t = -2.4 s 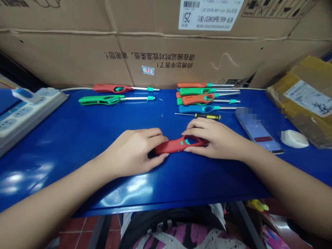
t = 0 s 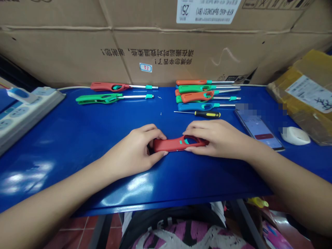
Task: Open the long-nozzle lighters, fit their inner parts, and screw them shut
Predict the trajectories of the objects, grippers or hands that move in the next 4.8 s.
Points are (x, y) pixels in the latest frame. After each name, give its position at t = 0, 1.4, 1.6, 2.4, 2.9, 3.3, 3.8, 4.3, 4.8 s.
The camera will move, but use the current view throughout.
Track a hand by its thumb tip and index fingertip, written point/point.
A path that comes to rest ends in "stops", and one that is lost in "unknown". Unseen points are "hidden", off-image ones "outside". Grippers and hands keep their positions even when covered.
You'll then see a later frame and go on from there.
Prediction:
red long-nozzle lighter: (178, 144) (179, 145) (178, 144) (179, 145) (179, 140) (179, 139) (179, 140) (181, 129) (178, 128)
left hand: (164, 151)/(167, 144) (167, 153)/(168, 143) (168, 153)/(167, 144) (167, 153)/(167, 145) (164, 148)/(165, 138) (166, 145)/(166, 137) (167, 144)/(166, 139) (167, 139)/(167, 130) (158, 111)/(163, 118)
right hand: (188, 148)/(184, 138) (190, 149)/(187, 140) (189, 149)/(186, 140) (189, 150)/(185, 140) (189, 145)/(183, 136) (190, 143)/(183, 137) (189, 144)/(184, 141) (194, 131)/(191, 129) (191, 135)/(183, 124)

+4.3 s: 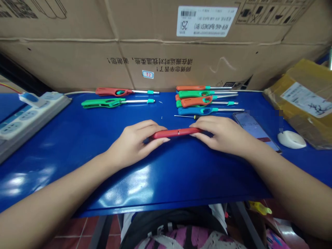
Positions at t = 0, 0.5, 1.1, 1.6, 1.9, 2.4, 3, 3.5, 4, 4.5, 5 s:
red long-nozzle lighter: (181, 132) (178, 131) (180, 137) (180, 131) (179, 131) (178, 133) (178, 136) (183, 143) (188, 144) (189, 145) (192, 147)
black and yellow screwdriver: (195, 117) (195, 117) (195, 117) (195, 117) (195, 117) (195, 117) (202, 118) (192, 123) (189, 122) (192, 118) (198, 111)
left hand: (167, 141)/(168, 133) (159, 115)/(164, 121) (170, 143)/(174, 135) (165, 132)/(169, 127) (160, 128)/(167, 125) (163, 126)/(162, 133) (163, 142)/(167, 129) (166, 149)/(168, 139) (172, 152)/(174, 138) (168, 150)/(171, 140) (171, 147)/(167, 137)
right hand: (193, 134)/(191, 132) (190, 137)/(183, 127) (188, 141)/(179, 137) (190, 135)/(186, 131) (191, 136)/(189, 136) (190, 132)/(194, 136) (199, 123)/(195, 116) (197, 123)/(192, 122) (190, 123)/(184, 120) (195, 121)/(191, 116) (208, 93)/(206, 104)

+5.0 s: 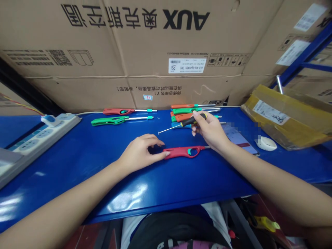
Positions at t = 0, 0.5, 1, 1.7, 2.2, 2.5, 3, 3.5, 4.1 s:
black and yellow screwdriver: (185, 123) (181, 122) (184, 124) (177, 125) (176, 126) (177, 124) (182, 124) stops
tiny silver screw: (159, 133) (157, 136) (162, 137) (155, 129) (152, 128) (151, 125) (158, 131) stops
left hand: (169, 153)/(165, 146) (162, 139)/(161, 133) (163, 138)/(163, 138) (150, 130)/(151, 125) (149, 130)/(148, 125) (149, 130)/(149, 125) (156, 132)/(154, 127) (160, 135)/(157, 130) (160, 135)/(159, 130)
right hand: (192, 111)/(193, 118) (190, 106)/(187, 115) (190, 110)/(189, 118) (186, 114)/(183, 120) (182, 118)/(180, 122) (183, 117)/(181, 122) (189, 111)/(190, 120) (188, 112)/(191, 120) (187, 112)/(188, 121)

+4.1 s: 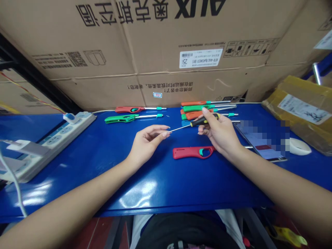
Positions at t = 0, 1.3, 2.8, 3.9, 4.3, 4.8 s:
black and yellow screwdriver: (195, 122) (204, 141) (200, 142) (195, 141) (190, 144) (191, 139)
tiny silver screw: (169, 131) (176, 157) (174, 158) hidden hidden hidden
left hand: (171, 133)/(169, 128) (181, 166)/(181, 153) (182, 170)/(183, 152) (181, 165)/(184, 154) (181, 165)/(183, 155) (183, 169)/(184, 156)
right hand: (200, 109)/(200, 118) (197, 136)/(203, 132) (196, 135)/(200, 131) (201, 130)/(189, 108) (193, 147)/(184, 126) (193, 141)/(192, 112)

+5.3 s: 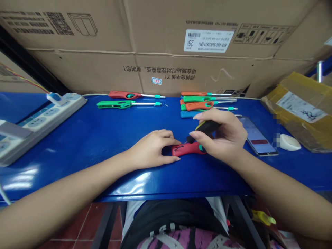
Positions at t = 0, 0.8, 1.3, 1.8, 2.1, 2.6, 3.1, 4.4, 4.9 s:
right hand: (193, 133)/(195, 117) (197, 131)/(195, 122) (204, 129)/(198, 121) (207, 126)/(196, 116) (196, 134)/(195, 121) (204, 129)/(195, 112) (207, 127)/(197, 107) (207, 131)/(192, 113) (203, 130)/(191, 111)

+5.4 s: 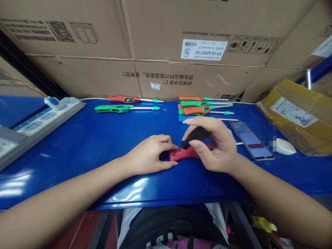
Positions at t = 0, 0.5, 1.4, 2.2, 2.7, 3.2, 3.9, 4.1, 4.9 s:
red long-nozzle lighter: (191, 153) (192, 153) (183, 154) stops
black and yellow screwdriver: (191, 138) (184, 133) (179, 131) (177, 131) (181, 133) (179, 145) (179, 133) (179, 143) (184, 134)
right hand: (190, 144)/(187, 123) (178, 139)/(173, 124) (164, 132)/(173, 131) (164, 134)/(164, 122) (170, 132)/(171, 123) (169, 146)/(175, 140) (173, 133)/(169, 133) (175, 133)/(170, 135) (173, 136)/(177, 134)

